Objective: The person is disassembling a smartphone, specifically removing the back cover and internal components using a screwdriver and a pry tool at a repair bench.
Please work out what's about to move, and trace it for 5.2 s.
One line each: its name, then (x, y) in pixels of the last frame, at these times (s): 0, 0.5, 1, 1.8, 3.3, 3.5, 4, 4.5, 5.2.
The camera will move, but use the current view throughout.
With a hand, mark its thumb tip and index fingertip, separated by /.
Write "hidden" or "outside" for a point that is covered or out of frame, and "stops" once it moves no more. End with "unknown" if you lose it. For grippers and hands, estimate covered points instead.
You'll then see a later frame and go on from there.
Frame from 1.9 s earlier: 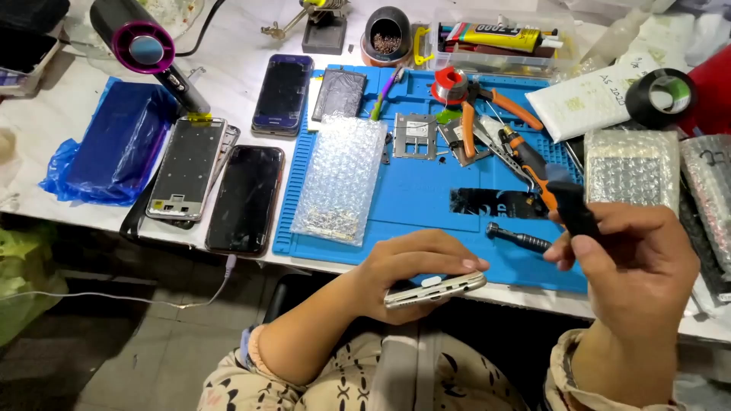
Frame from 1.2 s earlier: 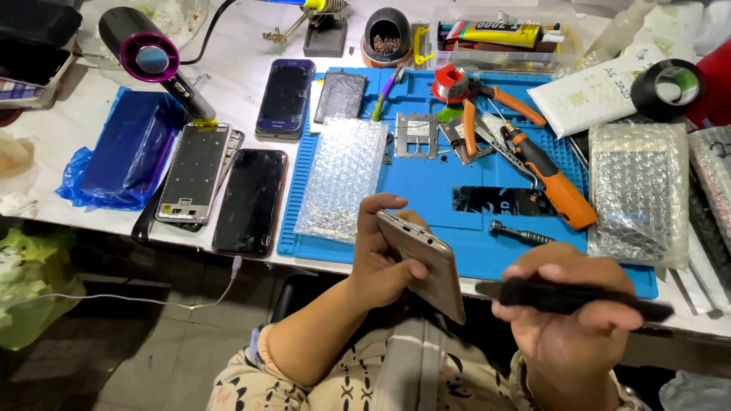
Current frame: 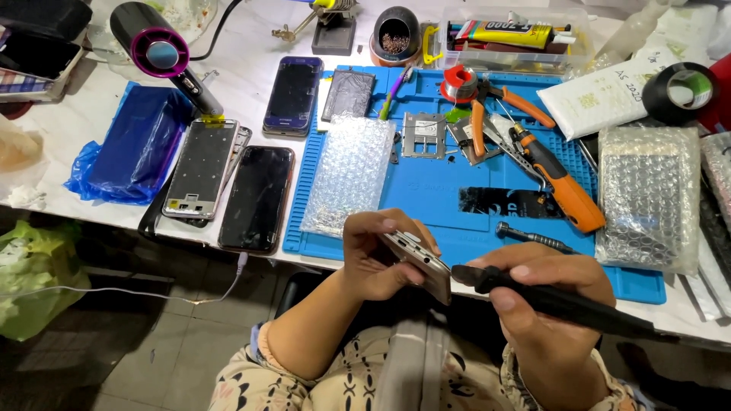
gold smartphone with white front: (419, 263) (421, 266) (427, 270) (423, 247) (429, 245) (423, 262) (427, 294) (430, 303) (429, 314)
black-handled pry tool: (554, 301) (551, 308) (558, 309) (525, 323) (545, 298) (561, 336) (558, 359) (556, 354) (542, 375)
left hand: (417, 274)/(392, 228) (421, 280)/(396, 233) (429, 282)/(404, 239) (418, 252)/(388, 218) (458, 293)/(410, 182) (458, 309)/(398, 187) (449, 330)/(428, 246) (442, 339)/(435, 256) (458, 334)/(429, 269)
right hand: (496, 287)/(521, 273) (493, 295)/(514, 281) (500, 298)/(521, 280) (472, 293)/(484, 282) (501, 282)/(526, 271) (509, 316)/(539, 298) (498, 341)/(517, 322) (497, 343)/(507, 318) (490, 359)/(503, 338)

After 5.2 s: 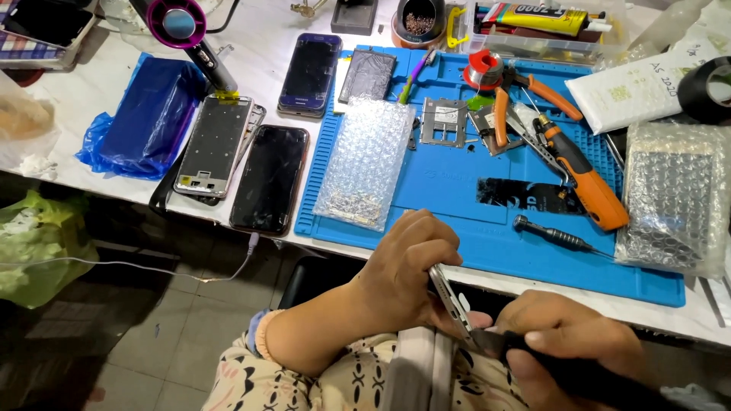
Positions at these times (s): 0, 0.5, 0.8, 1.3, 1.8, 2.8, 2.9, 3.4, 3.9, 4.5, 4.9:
gold smartphone with white front: (453, 305) (438, 277) (440, 273) (439, 257) (438, 256) (436, 267) (435, 268) (431, 252) (443, 229) (449, 240) (451, 239)
black-handled pry tool: (577, 373) (581, 363) (574, 361) (563, 338) (562, 349) (563, 336) (564, 357) (550, 346) (522, 340) (503, 338) (500, 339)
left hand: (484, 327)/(454, 258) (460, 349)/(432, 236) (460, 344)/(433, 234) (457, 331)/(435, 222) (453, 330)/(432, 222) (460, 319)/(435, 227) (459, 319)/(439, 228) (456, 324)/(433, 215) (471, 280)/(418, 180) (485, 269)/(451, 198) (481, 267)/(447, 184)
right hand: (519, 354)/(536, 334) (528, 344)/(545, 328) (519, 340)/(535, 320) (516, 322)/(543, 306) (505, 329)/(531, 310) (499, 321)/(501, 299) (487, 337)/(492, 314) (486, 324)/(481, 302) (477, 300)/(492, 298) (468, 307)/(481, 293) (467, 293)/(484, 291)

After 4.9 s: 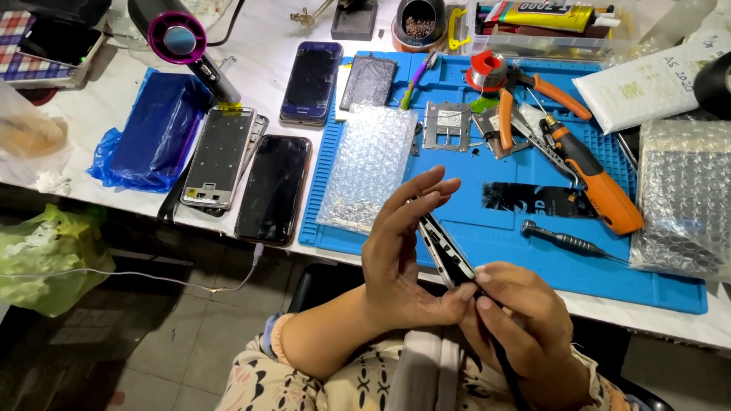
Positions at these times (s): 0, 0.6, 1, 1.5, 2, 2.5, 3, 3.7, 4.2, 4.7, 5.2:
gold smartphone with white front: (447, 251) (444, 252) (448, 247) (450, 235) (479, 275) (438, 231) (468, 276) (471, 271) (487, 267) stops
black-handled pry tool: (500, 354) (497, 355) (490, 355) (495, 352) (581, 361) (670, 335) (542, 333) (538, 352) (546, 356) (535, 358) (566, 332)
left hand: (475, 282)/(439, 197) (463, 293)/(441, 207) (457, 291)/(442, 208) (460, 271)/(428, 186) (478, 324)/(456, 266) (420, 236)/(422, 247) (456, 293)/(461, 264) (482, 321)/(479, 298) (481, 305)/(489, 297) (476, 297)/(483, 313) (481, 293)/(477, 268)
right hand: (467, 305)/(483, 304) (461, 308)/(480, 308) (456, 306)/(472, 306) (452, 290)/(469, 291) (571, 359)/(539, 328) outside/(683, 326) (477, 299)/(484, 271) (500, 320)/(495, 300) (480, 308)/(501, 306) (497, 335)/(502, 317) (538, 319)/(504, 279)

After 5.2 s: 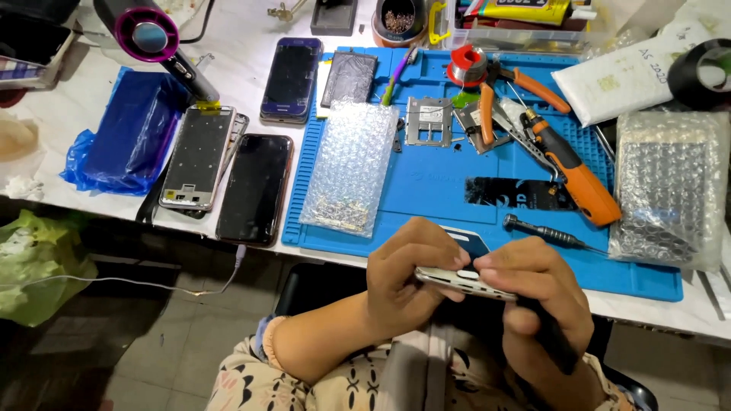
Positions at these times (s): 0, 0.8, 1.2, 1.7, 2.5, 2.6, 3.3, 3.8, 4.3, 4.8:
gold smartphone with white front: (464, 268) (455, 285) (460, 275) (462, 274) (464, 273) (462, 273) (462, 276) (464, 277) (470, 277) (462, 265)
black-handled pry tool: (546, 329) (599, 362) (551, 375) (571, 320) (550, 305) (566, 315) (584, 369) (540, 305) (605, 314) (512, 357)
left hand: (462, 293)/(458, 266) (445, 322)/(453, 289) (447, 317)/(452, 288) (454, 322)/(457, 292) (456, 330)/(460, 296) (452, 327)/(457, 294) (456, 332)/(461, 298) (454, 341)/(462, 303) (465, 334)/(472, 317) (465, 315)/(462, 301)
right hand: (518, 317)/(485, 276) (544, 332)/(542, 321) (515, 390)/(510, 352) (536, 304)/(528, 293) (535, 294)/(531, 293) (545, 306)/(542, 298) (536, 351)/(534, 334) (523, 296)/(514, 295) (646, 314)/(614, 320) (478, 324)/(476, 305)

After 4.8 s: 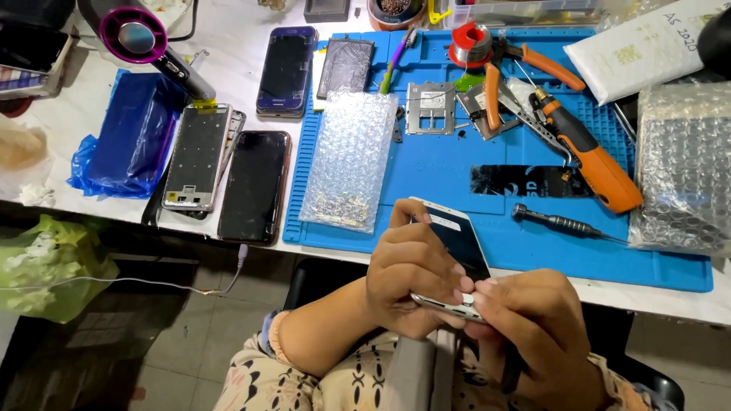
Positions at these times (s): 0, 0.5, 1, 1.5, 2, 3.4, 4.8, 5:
gold smartphone with white front: (459, 260) (458, 256) (464, 255) (464, 259) (460, 256) (466, 257) (425, 233) (420, 227)
black-handled pry tool: (514, 356) (520, 340) (529, 348) (507, 356) (539, 310) (601, 322) (520, 328) (505, 342)
left hand: (461, 315)/(459, 299) (431, 306)/(462, 284) (462, 309)/(463, 294) (445, 308)/(459, 306) (442, 291)/(446, 254) (477, 284)/(439, 183) (419, 286)/(420, 177) (416, 280)/(407, 171)
right hand: (478, 322)/(476, 301) (486, 312)/(485, 290) (473, 312)/(473, 289) (472, 321)/(467, 303) (506, 266)/(509, 259) (542, 315)/(592, 286) (479, 307)/(471, 296) (467, 313)/(466, 300)

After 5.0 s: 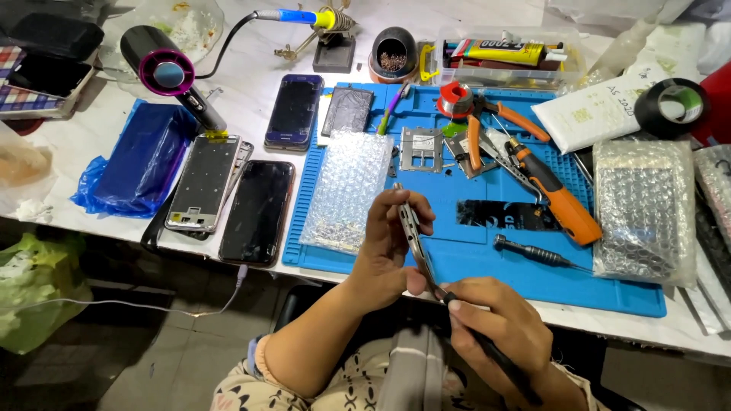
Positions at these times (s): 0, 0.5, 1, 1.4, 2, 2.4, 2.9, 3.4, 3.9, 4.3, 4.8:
gold smartphone with white front: (416, 242) (428, 250) (429, 257) (428, 253) (426, 253) (442, 220) (469, 174) (467, 179) (465, 190) (469, 187) (479, 205)
black-handled pry tool: (489, 347) (515, 340) (531, 347) (523, 336) (520, 326) (547, 291) (558, 231) (570, 236) (555, 270) (514, 259) (636, 287)
left hand: (412, 288)/(406, 195) (430, 288)/(413, 205) (433, 295)/(417, 215) (430, 292)/(415, 209) (422, 291)/(419, 210) (442, 251)/(429, 173) (475, 188)/(463, 127) (488, 220)/(464, 136) (481, 220)/(465, 148) (476, 230)/(469, 131) (473, 247)/(488, 161)
right hand: (455, 322)/(455, 310) (481, 319)/(483, 303) (492, 329)/(499, 311) (488, 320)/(492, 305) (479, 311)/(481, 302) (499, 273)/(496, 263) (510, 213)/(513, 203) (517, 221)/(519, 212) (503, 237)/(509, 224) (485, 256)/(490, 252) (564, 251)/(582, 240)

